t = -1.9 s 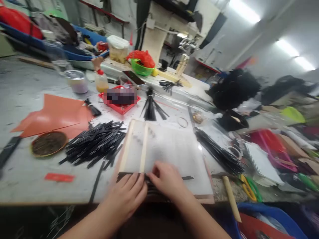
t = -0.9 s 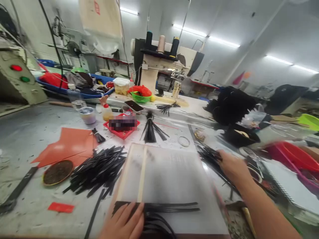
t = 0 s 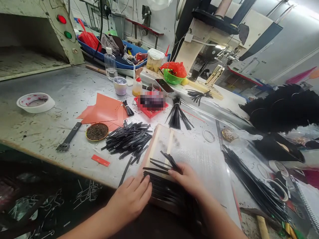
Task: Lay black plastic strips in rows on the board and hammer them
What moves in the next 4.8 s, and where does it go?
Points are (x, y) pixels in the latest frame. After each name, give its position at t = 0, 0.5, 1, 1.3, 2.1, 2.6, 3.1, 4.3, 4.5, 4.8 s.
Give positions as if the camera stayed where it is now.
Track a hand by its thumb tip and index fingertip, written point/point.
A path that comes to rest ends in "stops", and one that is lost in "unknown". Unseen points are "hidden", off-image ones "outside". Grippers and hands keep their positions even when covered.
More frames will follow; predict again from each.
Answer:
bunch of long black plastic strips: (174, 169) (175, 171) (181, 172) (181, 172) (171, 165) (172, 168) (171, 169) (229, 159) (184, 157) (173, 162)
single black plastic strip: (126, 171) (126, 171) (126, 171) (126, 171) (126, 171) (126, 171) (126, 171) (126, 170) (125, 164) (126, 148)
left hand: (146, 192)/(151, 185) (148, 192)/(152, 182) (150, 193)/(152, 182) (160, 209)/(165, 186) (156, 205)/(155, 182) (156, 206)/(155, 183) (154, 209)/(155, 182) (124, 176)/(125, 174) (114, 171)/(120, 170) (120, 150)/(123, 149)
right hand: (168, 170)/(170, 174) (169, 174)/(172, 179) (175, 175)/(177, 179) (180, 175)/(181, 179) (164, 165)/(165, 173) (166, 169)/(168, 172) (167, 170)/(168, 174) (223, 165)/(224, 166) (180, 162)/(179, 163) (166, 166)/(169, 171)

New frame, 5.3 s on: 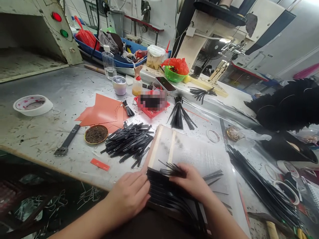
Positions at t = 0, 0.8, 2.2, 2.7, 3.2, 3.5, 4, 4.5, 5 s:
bunch of long black plastic strips: (178, 172) (177, 169) (170, 163) (171, 166) (172, 166) (183, 168) (184, 170) (168, 160) (166, 160)
left hand: (148, 190)/(151, 185) (154, 198)/(154, 182) (165, 207)/(164, 181) (160, 203)/(157, 179) (160, 204)/(157, 180) (160, 205)/(158, 179) (169, 212)/(170, 182) (167, 208)/(166, 179) (161, 203)/(158, 175)
right hand: (171, 177)/(171, 175) (170, 170)/(174, 179) (165, 164)/(167, 170) (166, 166)/(171, 173) (167, 167)/(171, 174) (177, 169)/(181, 175) (181, 171)/(181, 172) (160, 162)/(162, 166) (161, 162)/(163, 167)

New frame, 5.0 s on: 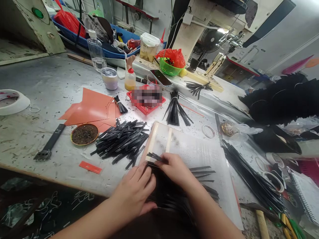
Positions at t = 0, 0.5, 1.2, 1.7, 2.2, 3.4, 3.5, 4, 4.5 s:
bunch of long black plastic strips: (162, 160) (180, 165) (167, 158) (160, 157) (160, 157) (178, 163) (184, 163) (171, 157) (172, 156)
left hand: (157, 204)/(154, 176) (157, 205)/(154, 176) (165, 211)/(163, 178) (157, 201)/(153, 176) (157, 201)/(153, 176) (167, 205)/(166, 174) (169, 205)/(168, 174) (163, 205)/(160, 171) (160, 202)/(156, 169)
right hand: (156, 163)/(159, 167) (173, 166)/(175, 168) (162, 163)/(162, 161) (156, 162)/(156, 162) (157, 160)/(156, 160) (176, 166)/(178, 168) (182, 165)/(185, 167) (166, 158)/(170, 164) (168, 158)/(173, 165)

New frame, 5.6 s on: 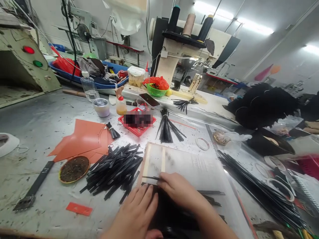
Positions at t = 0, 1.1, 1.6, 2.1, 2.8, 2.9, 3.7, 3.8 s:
bunch of long black plastic strips: (161, 179) (166, 179) (166, 178) (175, 182) (172, 171) (163, 175) (156, 178) (160, 176)
left hand: (159, 236)/(158, 196) outside/(156, 198) outside/(156, 196) outside/(156, 197) outside/(168, 198) outside/(165, 198) outside/(155, 197) outside/(154, 198)
right hand: (158, 182)/(160, 189) (161, 179)/(167, 189) (161, 179)/(167, 188) (171, 183)/(175, 188) (172, 169)/(171, 175) (162, 170)/(162, 177) (153, 177)/(153, 180) (158, 179)/(159, 179)

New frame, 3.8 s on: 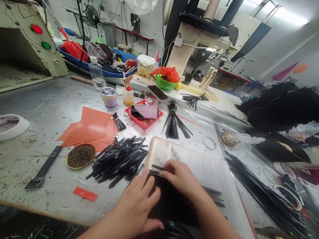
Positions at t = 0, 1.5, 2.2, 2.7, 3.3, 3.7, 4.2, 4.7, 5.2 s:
bunch of long black plastic strips: (162, 169) (159, 171) (175, 176) (179, 172) (179, 172) hidden hidden hidden hidden
bunch of long black plastic strips: hidden hidden hidden (245, 163) (233, 158) (172, 159) (171, 163) (168, 165) (167, 164)
left hand: (162, 230)/(157, 190) (163, 215)/(158, 184) (174, 214)/(172, 182) unknown
right hand: (162, 173)/(163, 173) (163, 168)/(166, 174) (178, 172)/(181, 174) (245, 167)/(246, 163) (225, 156)/(224, 159) (168, 167)/(167, 165) (164, 170)/(164, 168) (165, 172)/(165, 170) (162, 170)/(163, 171)

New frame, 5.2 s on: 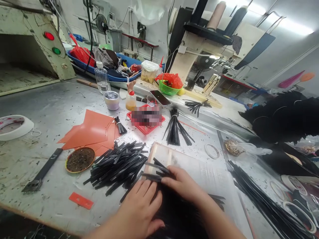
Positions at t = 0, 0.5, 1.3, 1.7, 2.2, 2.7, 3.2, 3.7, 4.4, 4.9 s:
bunch of long black plastic strips: (167, 173) (169, 172) (175, 172) (178, 175) (177, 174) (178, 175) (181, 172) (172, 174) (176, 169) (176, 169)
left hand: (163, 224)/(161, 193) (158, 222)/(161, 193) (167, 225)/(162, 192) (166, 222)/(161, 193) (166, 222)/(161, 194) (167, 222)/(162, 191) (175, 226)/(169, 193) (165, 223)/(161, 191) stops
right hand: (162, 179)/(163, 180) (162, 177)/(164, 179) (169, 177)/(171, 180) (172, 178)/(175, 183) (172, 177)/(175, 182) (173, 177)/(174, 181) (182, 176)/(180, 178) (167, 177)/(169, 180) (169, 175)/(170, 175) (169, 175)/(169, 174)

